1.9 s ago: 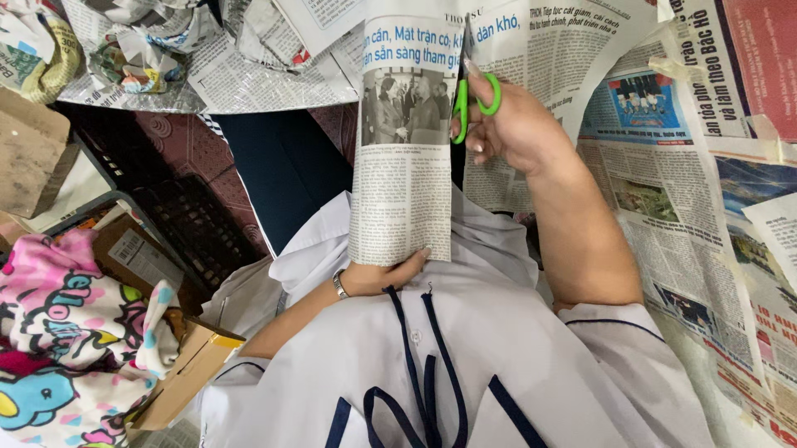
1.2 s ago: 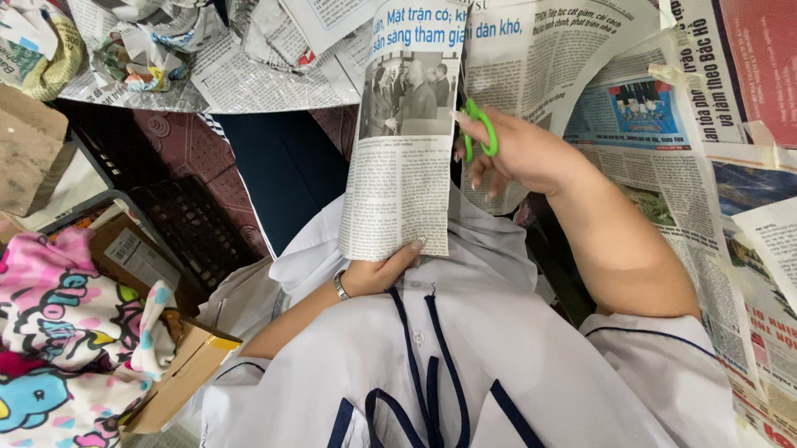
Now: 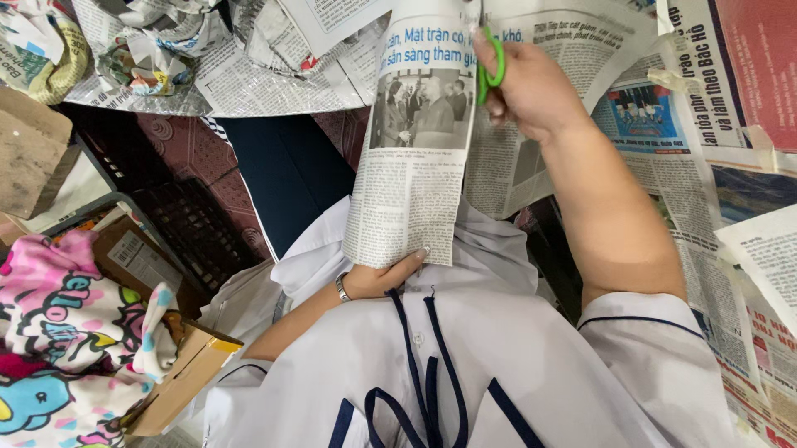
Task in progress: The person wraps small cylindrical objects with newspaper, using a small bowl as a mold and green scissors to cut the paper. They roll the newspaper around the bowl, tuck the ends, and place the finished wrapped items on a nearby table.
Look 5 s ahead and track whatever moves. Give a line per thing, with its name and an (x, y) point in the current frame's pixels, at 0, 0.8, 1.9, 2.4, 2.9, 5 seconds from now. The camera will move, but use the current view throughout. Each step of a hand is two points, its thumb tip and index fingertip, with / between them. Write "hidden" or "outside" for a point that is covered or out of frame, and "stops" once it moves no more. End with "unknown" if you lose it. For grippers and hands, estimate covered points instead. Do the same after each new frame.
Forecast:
green-handled scissors: (486, 52) (580, 142) (623, 71) hidden hidden outside
newspaper piece with blue headline and handshake photo: (415, 137) (403, 148) (315, 193) (328, 194) (327, 191) (454, 15)
newspaper piece with red masthead and yellow panel: (567, 62) (545, 90) (499, 104) hidden hidden outside
left hand: (423, 260)/(433, 246) (399, 261)/(408, 229) (368, 251)/(369, 219) (377, 261)/(371, 219) (373, 252)/(368, 206) outside
right hand: (477, 35)/(468, 70) (548, 141)/(592, 120) (567, 63)/(614, 36) unknown

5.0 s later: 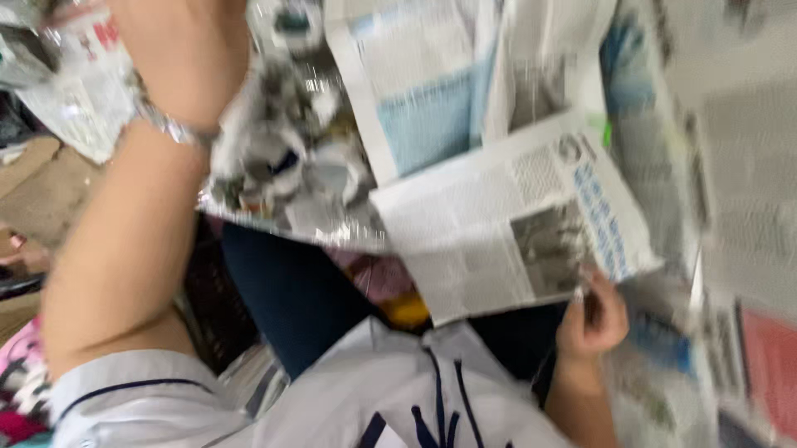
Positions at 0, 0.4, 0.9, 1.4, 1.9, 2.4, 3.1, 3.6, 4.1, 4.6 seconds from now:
newspaper piece with blue headline and handshake photo: (513, 224) (533, 295) (548, 325) (523, 334) (516, 329) (506, 322) (507, 328) (507, 312) (521, 314) (524, 309)
small tan cup with white interior: hidden (547, 351) (545, 357) (531, 348) (519, 340) (530, 340) (531, 344) (528, 335) (533, 339) (526, 326)
left hand: (219, 10)/(224, 4) (524, 380)/(530, 371) (516, 387)/(527, 374) (510, 380)/(529, 366) (495, 367)/(509, 361) (472, 411)/(495, 387) (468, 406)/(483, 389) (478, 405)/(492, 402) (519, 374)/(526, 369) (513, 350)/(541, 355)
right hand: (582, 294)/(592, 274) (587, 388)/(593, 373) (610, 386)/(600, 360) (535, 408)/(545, 380) (559, 401)/(542, 377) (563, 391)/(536, 356) (545, 374)/(533, 356) (527, 362)/(531, 361) (520, 363)/(544, 354) (521, 385)/(529, 380)

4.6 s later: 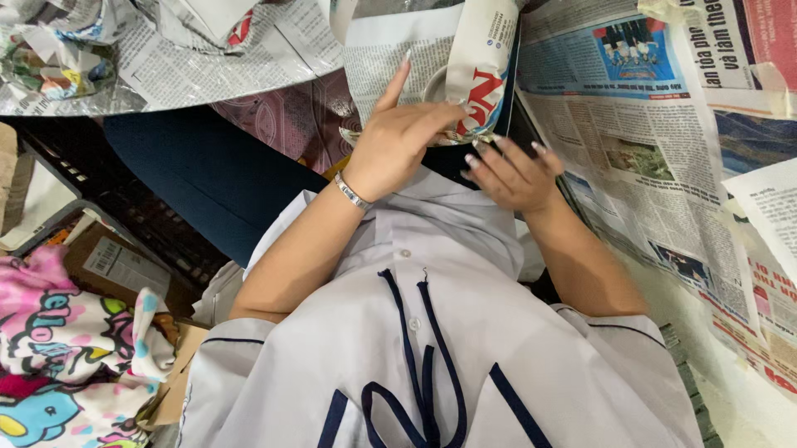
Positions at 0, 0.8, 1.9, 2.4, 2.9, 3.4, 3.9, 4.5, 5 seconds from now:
newspaper piece with blue headline and handshake photo: (433, 72) (428, 74) (460, 97) (463, 88) (418, 86) (416, 98) (413, 108) (448, 150) (436, 237)
small tan cup with white interior: (443, 92) (432, 98) (458, 101) (434, 111) (411, 120) (400, 113) hidden hidden hidden
left hand: (435, 125)/(461, 109) (408, 168)/(411, 128) (424, 143)/(434, 111) (409, 115)/(435, 122) (440, 148)/(422, 115) (369, 125)/(394, 104) (414, 159)/(400, 109) (409, 200)/(427, 150) (421, 219)/(445, 215)
right hand: (468, 170)/(471, 159) (445, 149)/(454, 134) (439, 164)/(457, 156) (430, 175)/(443, 162) (433, 180)/(434, 161) (417, 184)/(420, 166) (418, 193)/(417, 174) (480, 182)/(464, 107) (449, 240)/(417, 216)

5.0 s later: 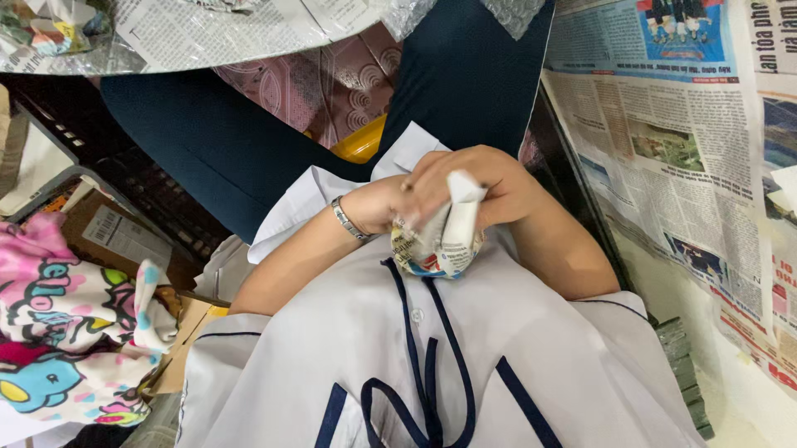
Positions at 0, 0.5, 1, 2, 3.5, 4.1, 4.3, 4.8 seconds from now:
newspaper piece with blue headline and handshake photo: (441, 227) (432, 185) (423, 160) (427, 144) (422, 153) (396, 142) (327, 147) (282, 197)
left hand: (424, 208)/(447, 203) (426, 176)/(435, 156) (415, 154)/(417, 115) (419, 116)/(445, 120) (408, 133)/(405, 87) (371, 165)/(331, 72) (284, 130)/(320, 76) (199, 154)/(239, 80)
right hand: (459, 230)/(425, 205) (431, 194)/(432, 123) (441, 140)/(411, 117) (424, 201)/(417, 173) (408, 176)/(406, 138) (408, 152)/(411, 94) (352, 231)/(357, 155) (301, 238)/(242, 190)

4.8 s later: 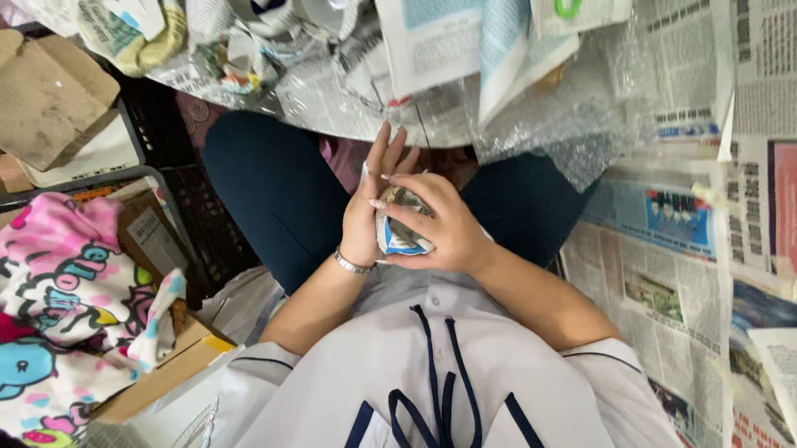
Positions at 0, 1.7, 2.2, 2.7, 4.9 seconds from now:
newspaper piece with blue headline and handshake photo: (406, 221) outside outside stops
newspaper piece with red masthead and yellow panel: (583, 17) (583, 17) outside (672, 2) (443, 234)
left hand: (360, 171)/(391, 131) (267, 78)/(264, 55) (261, 78)/(271, 62) (278, 85)/(292, 83) outside
right hand: (390, 257)/(380, 206) outside outside (692, 27)/outside (473, 141)/(473, 126)

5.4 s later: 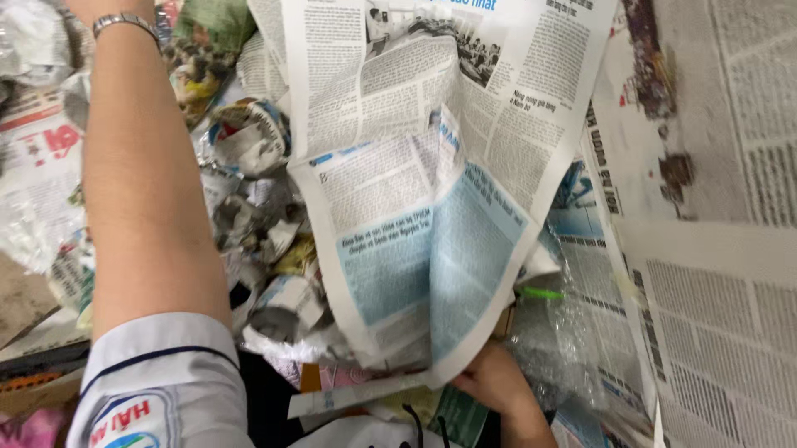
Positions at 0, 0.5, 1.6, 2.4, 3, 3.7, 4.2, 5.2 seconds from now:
newspaper piece with red masthead and yellow panel: (417, 401) (433, 363) (479, 412) outside outside outside outside outside
right hand: (452, 379)/(450, 361) (527, 388)/(517, 386) outside outside outside outside outside outside

